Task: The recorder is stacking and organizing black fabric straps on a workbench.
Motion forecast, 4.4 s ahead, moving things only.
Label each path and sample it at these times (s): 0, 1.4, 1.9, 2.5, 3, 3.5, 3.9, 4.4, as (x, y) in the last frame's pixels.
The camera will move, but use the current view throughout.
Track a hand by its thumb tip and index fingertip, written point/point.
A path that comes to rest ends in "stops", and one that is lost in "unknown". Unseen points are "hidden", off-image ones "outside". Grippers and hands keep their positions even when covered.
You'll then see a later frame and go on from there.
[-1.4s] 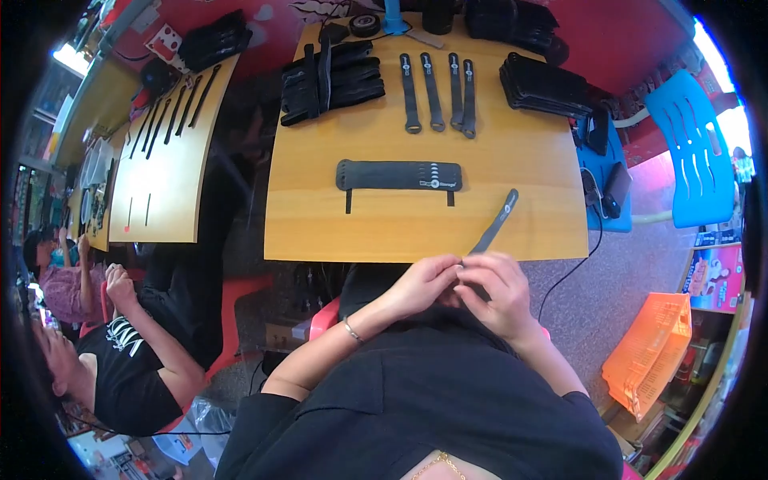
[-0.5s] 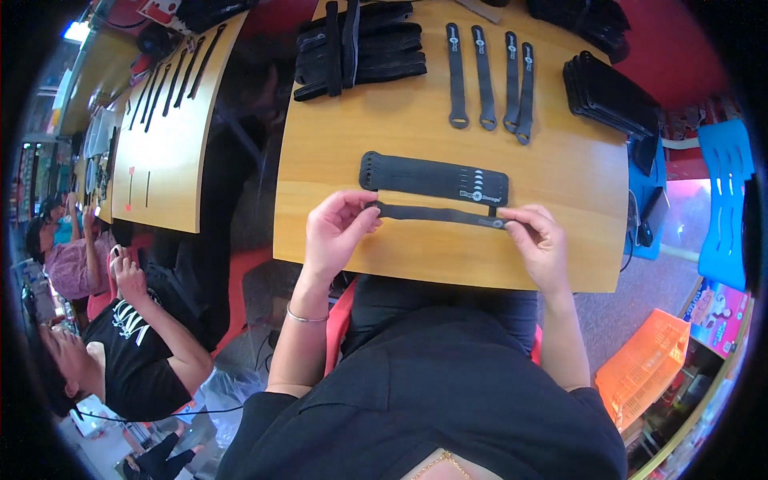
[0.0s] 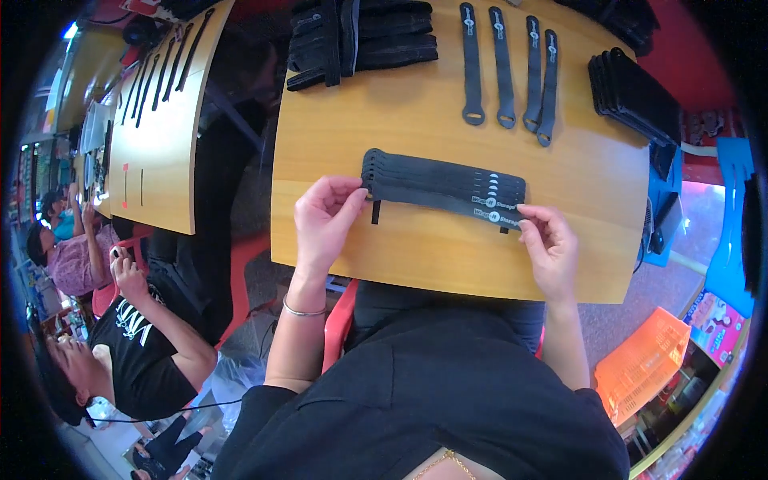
right hand: (524, 220)/(524, 205) (524, 210)/(535, 203) (523, 209)/(535, 203) (520, 208)/(532, 202) stops

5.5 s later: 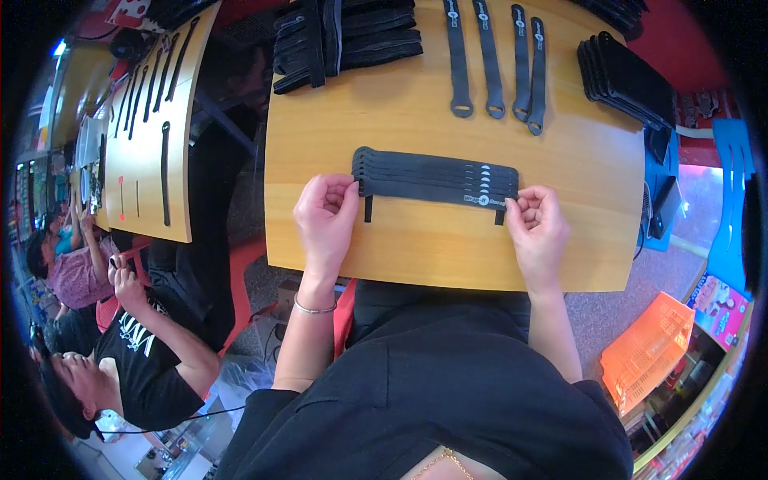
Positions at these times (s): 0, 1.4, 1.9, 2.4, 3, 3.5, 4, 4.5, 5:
gray fabric strap with white logo: (433, 193) (435, 197) (421, 205) stops
gray fabric strap with white logo: (539, 74) (539, 74) (539, 74) (539, 74) (539, 74) (540, 74) (577, 113) (574, 89) (556, 83)
left hand: (356, 182)/(352, 181) (354, 180)/(350, 177) (447, 229)/(434, 170) (439, 228)/(413, 164) (465, 227)/(450, 164) (522, 149)/(524, 107) (524, 148)/(543, 113) (576, 142)/(568, 113) (555, 104)/(544, 86)
right hand: (511, 198)/(525, 191) (519, 197)/(522, 188) (501, 221)/(502, 196) (512, 225)/(518, 200) (532, 137)/(549, 116) (542, 125)/(552, 119) (580, 155)/(588, 149) (632, 68)/(646, 51) (608, 67)/(619, 45)

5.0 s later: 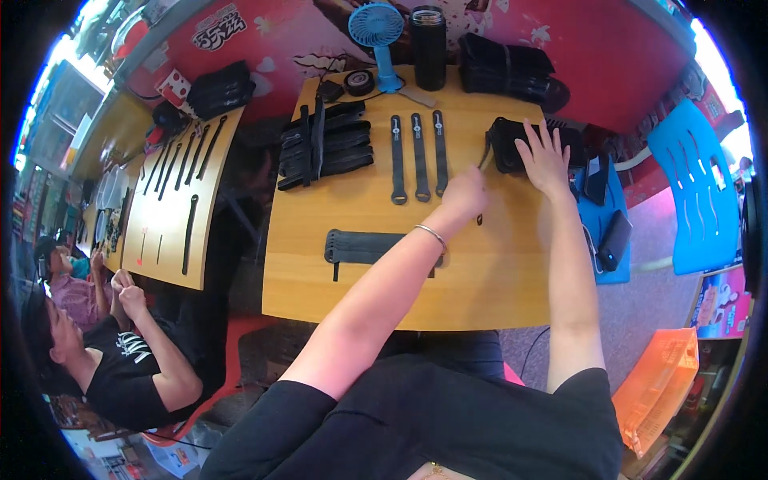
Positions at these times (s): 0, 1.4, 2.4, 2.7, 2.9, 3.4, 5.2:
gray fabric strap with white logo: (482, 168) (441, 273) (402, 289) (376, 278) (380, 276) (384, 271) (383, 267)
left hand: (484, 185)/(474, 173) (401, 280)/(421, 275) (369, 287)/(372, 281) (345, 276)/(346, 271) (343, 275)/(345, 269) (336, 267)/(336, 259) (333, 260)/(324, 244)
right hand: (521, 141)/(532, 119) (530, 128)/(529, 112) (463, 285)/(453, 284) (451, 282)/(445, 277) (450, 280)/(445, 273) (452, 275)/(452, 267) (451, 269)/(465, 253)

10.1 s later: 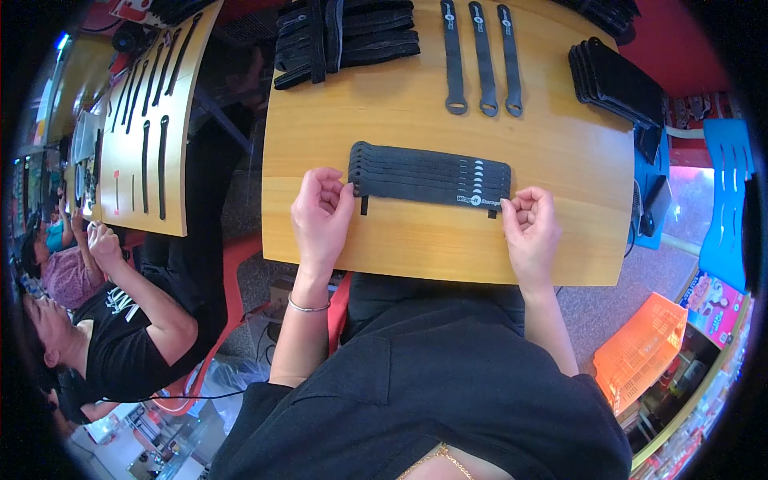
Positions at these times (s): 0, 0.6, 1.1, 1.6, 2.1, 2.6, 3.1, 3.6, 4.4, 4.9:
gray fabric strap with white logo: (427, 193) (429, 194) (420, 192) (411, 193) (375, 195) (233, 201) (236, 319) (314, 275) (423, 214) (431, 201)
left hand: (351, 183)/(343, 174) (356, 184)/(346, 173) (492, 207)/(489, 198) (479, 195)/(469, 195) (324, 195)/(322, 214) (177, 246)/(184, 258) (143, 282)/(152, 277) (436, 290)/(446, 268) (352, 204)/(358, 192) (349, 186)/(351, 176)
right hand: (508, 198)/(522, 191) (506, 203)/(521, 195) (506, 198)/(518, 188) (475, 230)/(496, 174) (469, 231)/(492, 172) unknown

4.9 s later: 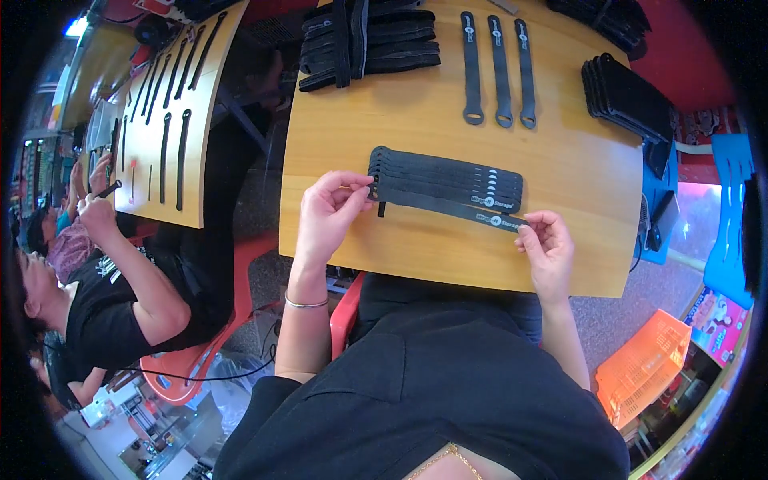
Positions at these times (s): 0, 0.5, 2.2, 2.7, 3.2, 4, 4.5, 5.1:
right hand: (524, 224)/(529, 213) (518, 221)/(525, 213) (517, 213)/(525, 209) (518, 214)/(524, 210) (515, 213)/(521, 209) stops

